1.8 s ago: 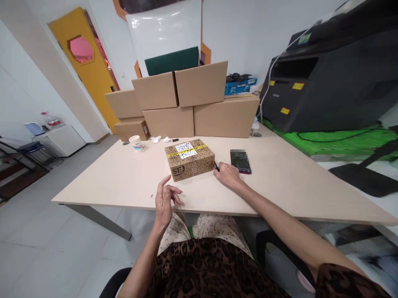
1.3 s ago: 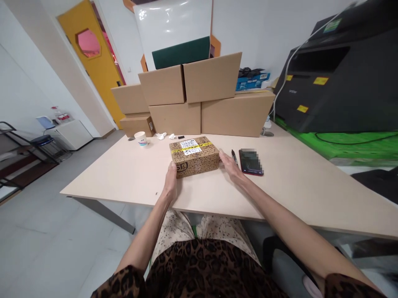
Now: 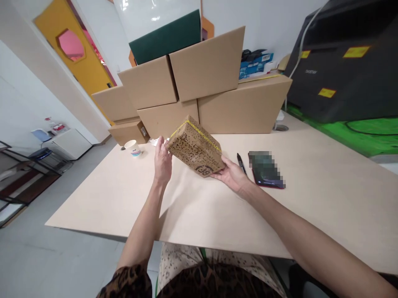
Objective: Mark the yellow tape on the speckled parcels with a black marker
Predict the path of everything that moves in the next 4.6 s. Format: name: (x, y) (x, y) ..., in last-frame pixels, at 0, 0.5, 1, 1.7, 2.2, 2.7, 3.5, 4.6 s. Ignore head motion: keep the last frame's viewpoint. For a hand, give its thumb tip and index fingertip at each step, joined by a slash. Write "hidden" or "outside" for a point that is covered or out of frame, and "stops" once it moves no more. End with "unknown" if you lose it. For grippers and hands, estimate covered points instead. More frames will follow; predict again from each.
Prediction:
speckled cardboard parcel with yellow tape: (196, 148) (202, 146) (196, 146) (204, 150) (201, 148) (201, 144) (199, 142) (206, 147)
left hand: (162, 142)/(163, 135) (179, 152)/(186, 143) (178, 156)/(185, 143) (182, 160)/(187, 147) (191, 159)/(186, 148) (174, 155)/(182, 143) (194, 158)/(191, 147) (198, 167)/(190, 144)
right hand: (220, 155)/(213, 156) (219, 158)/(212, 156) (232, 152)/(217, 150) (248, 145)/(232, 139) (230, 154)/(221, 145) (247, 142)/(226, 141) (243, 145)/(223, 141) (230, 151)/(222, 141)

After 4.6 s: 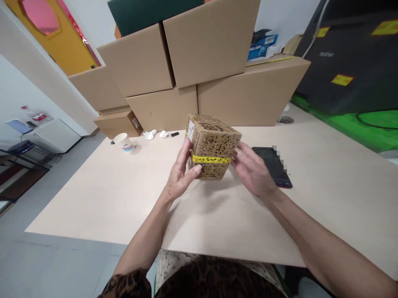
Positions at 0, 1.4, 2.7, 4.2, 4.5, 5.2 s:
speckled cardboard parcel with yellow tape: (212, 147) (212, 145) (203, 140) (203, 147) (206, 146) (208, 140)
right hand: (238, 149)/(226, 136) (238, 142)/(229, 140) (248, 140)/(228, 140) (245, 141)/(237, 141) (239, 143)/(234, 141) (260, 136)/(245, 135)

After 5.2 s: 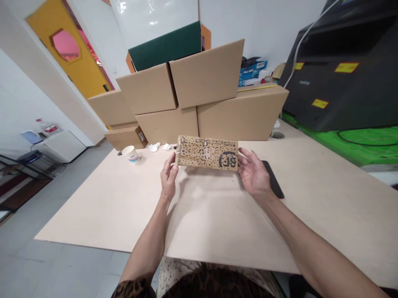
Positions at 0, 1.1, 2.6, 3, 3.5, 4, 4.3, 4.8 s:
speckled cardboard parcel with yellow tape: (207, 154) (206, 167) (213, 165) (211, 164) (207, 161) (201, 157) (200, 158) (203, 160)
black marker: hidden hidden (238, 186) (238, 186) (238, 186) (239, 177) (229, 178) (244, 156)
left hand: (176, 165)/(174, 153) (176, 163)/(178, 159) (197, 183)/(181, 152) (194, 182)/(179, 153) (196, 183)/(169, 149) (192, 177)/(169, 147) (191, 177)/(168, 148) (194, 179)/(173, 148)
right hand: (252, 151)/(240, 150) (244, 155)/(237, 152) (244, 158)/(242, 152) (243, 159)/(240, 154) (246, 156)/(242, 153) (246, 174)/(241, 176) (238, 171)/(237, 173) (249, 146)/(259, 147)

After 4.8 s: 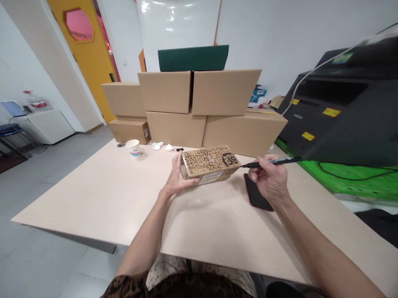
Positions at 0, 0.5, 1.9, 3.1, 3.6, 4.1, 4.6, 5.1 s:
black marker: (271, 163) (230, 156) (221, 154) (219, 158) (222, 158) (219, 159) (222, 161) (226, 159)
right hand: (258, 159)/(265, 161) (213, 156)/(216, 159) (205, 157)/(211, 165) (203, 163)/(209, 169) (205, 161)/(212, 168) (202, 163)/(206, 169) (206, 162)/(210, 169) (211, 162)/(214, 169)

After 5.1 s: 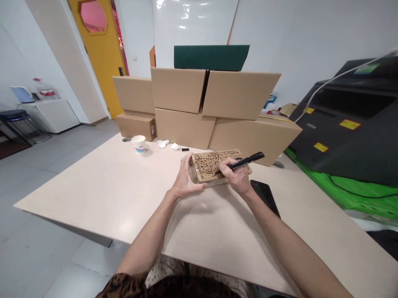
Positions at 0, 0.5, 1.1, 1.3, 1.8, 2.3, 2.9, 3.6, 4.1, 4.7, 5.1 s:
black marker: (240, 163) (243, 161) (241, 158) (240, 155) (237, 154) (249, 206) (229, 218) stops
black smartphone with red edge: (266, 199) (266, 199) (266, 199) (266, 199) (266, 199) (266, 199) (266, 199) (262, 197) (264, 188) (217, 169) (212, 167)
left hand: (209, 187)/(192, 152) (209, 187)/(193, 152) (209, 187)/(193, 152) (209, 188)/(193, 152) (209, 187)/(193, 152) (206, 180)/(191, 150) (201, 175)/(188, 152) (216, 193)/(204, 172) (232, 206)/(237, 196) (217, 184)/(210, 164) (214, 181)/(207, 162)
right hand: (220, 164)/(223, 172) (222, 161)/(224, 169) (220, 155)/(223, 165) (221, 153)/(224, 163) (218, 150)/(221, 159) (236, 196)/(232, 194) (247, 196)/(245, 188) (252, 195)/(273, 187) (268, 189)/(270, 180) (224, 170)/(227, 159) (220, 168)/(223, 157)

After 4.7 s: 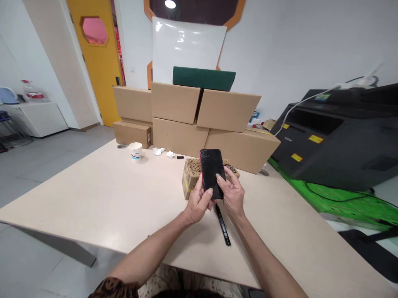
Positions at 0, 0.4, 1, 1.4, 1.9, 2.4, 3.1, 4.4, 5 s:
black marker: (223, 224) (223, 224) (223, 224) (223, 224) (223, 224) (223, 224) (241, 193) (233, 175) hidden
black smartphone with red edge: (213, 174) (208, 172) (246, 181) (254, 200) (254, 202) (254, 201) (260, 201) stops
left hand: (212, 189)/(205, 171) (209, 186)/(202, 169) (211, 191)/(207, 172) (212, 194)/(212, 176) (204, 185)/(204, 169) (202, 181)/(201, 167) (186, 170)/(184, 160) unknown
right hand: (218, 177)/(220, 167) (214, 174)/(217, 165) (254, 185)/(259, 182) (258, 197)/(263, 197) (261, 203)/(263, 202) (262, 205)/(262, 207) (244, 200)/(239, 197) (235, 177)/(230, 175) (246, 174)/(240, 171)

